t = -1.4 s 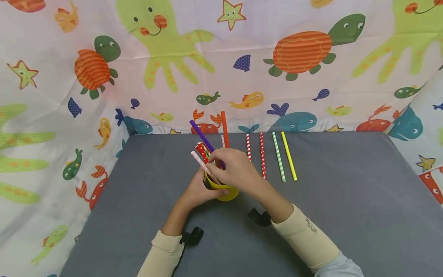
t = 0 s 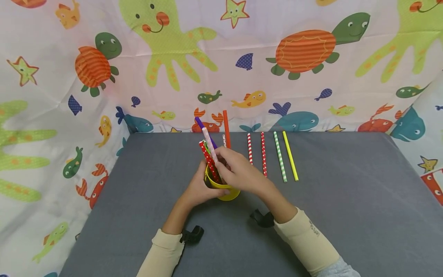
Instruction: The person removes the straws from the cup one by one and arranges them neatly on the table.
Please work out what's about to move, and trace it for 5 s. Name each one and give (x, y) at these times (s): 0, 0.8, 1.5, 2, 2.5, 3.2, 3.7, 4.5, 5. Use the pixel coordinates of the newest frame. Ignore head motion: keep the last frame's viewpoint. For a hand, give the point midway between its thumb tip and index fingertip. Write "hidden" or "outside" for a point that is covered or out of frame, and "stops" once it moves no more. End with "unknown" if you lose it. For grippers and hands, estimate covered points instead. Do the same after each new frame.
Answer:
pale pink patterned straw: (213, 152) (248, 132) (283, 133) (299, 135) (305, 143) (306, 156) (306, 157) (303, 157) (296, 158)
right hand: (216, 163) (247, 135) (283, 130) (299, 131) (305, 138) (305, 151) (305, 153) (300, 150) (298, 153)

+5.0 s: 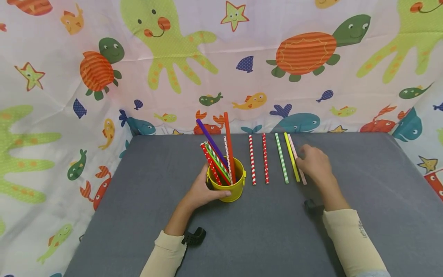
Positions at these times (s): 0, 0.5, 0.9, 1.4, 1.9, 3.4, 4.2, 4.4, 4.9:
pale pink patterned straw: (297, 159) (310, 158) stops
red polka-dot straw: (212, 165) (212, 165) (212, 165) (212, 165) (212, 165) (225, 168) (230, 168) (237, 164) (257, 147)
right hand: (299, 155) (310, 160) (310, 157) (298, 151) (259, 153) (223, 166) (230, 178) (235, 171) (248, 152)

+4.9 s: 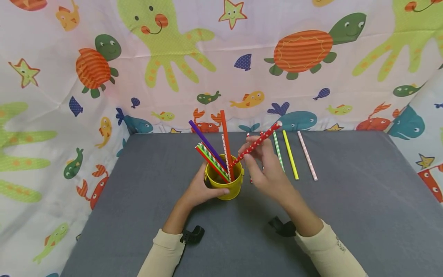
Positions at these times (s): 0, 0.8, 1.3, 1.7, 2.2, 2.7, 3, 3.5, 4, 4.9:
red polka-dot straw: (255, 145) (303, 127) (316, 133) (322, 143) (323, 152) stops
right hand: (246, 149) (301, 134) (315, 137) (321, 147) (321, 156) (321, 159) (321, 159) (320, 160) (322, 161) (280, 155)

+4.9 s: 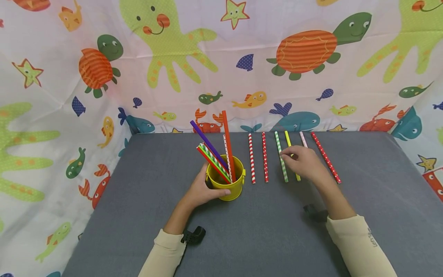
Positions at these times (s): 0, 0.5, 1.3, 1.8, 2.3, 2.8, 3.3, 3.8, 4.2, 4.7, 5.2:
long orange straw: (229, 146) (229, 146) (246, 137) (266, 130) (288, 117) (316, 125) (342, 129) (353, 142) (349, 155) (343, 160) (344, 161)
right hand: (282, 156) (244, 157) (242, 150) (257, 142) (287, 133) (323, 131) (349, 138) (356, 148) (351, 161) (346, 168) (347, 165)

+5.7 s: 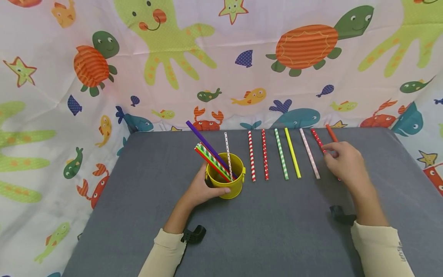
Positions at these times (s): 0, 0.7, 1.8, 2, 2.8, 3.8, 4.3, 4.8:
long purple straw: (209, 148) (209, 148) (210, 148) (220, 149) (233, 143) (304, 113) (334, 127) (363, 140)
right hand: (325, 152) (234, 141) (198, 136) (218, 147) (231, 158) (295, 134) (334, 136) (366, 145)

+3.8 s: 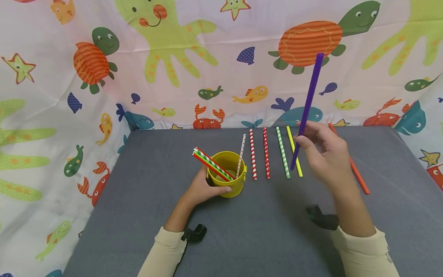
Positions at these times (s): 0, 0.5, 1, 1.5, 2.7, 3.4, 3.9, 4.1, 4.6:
long purple straw: (307, 112) (337, 126) (366, 139) (387, 147) (374, 157) (370, 158) stops
right hand: (297, 132) (337, 135) (369, 144) (392, 152) (383, 174) (376, 175) (374, 170) (366, 165) (277, 163)

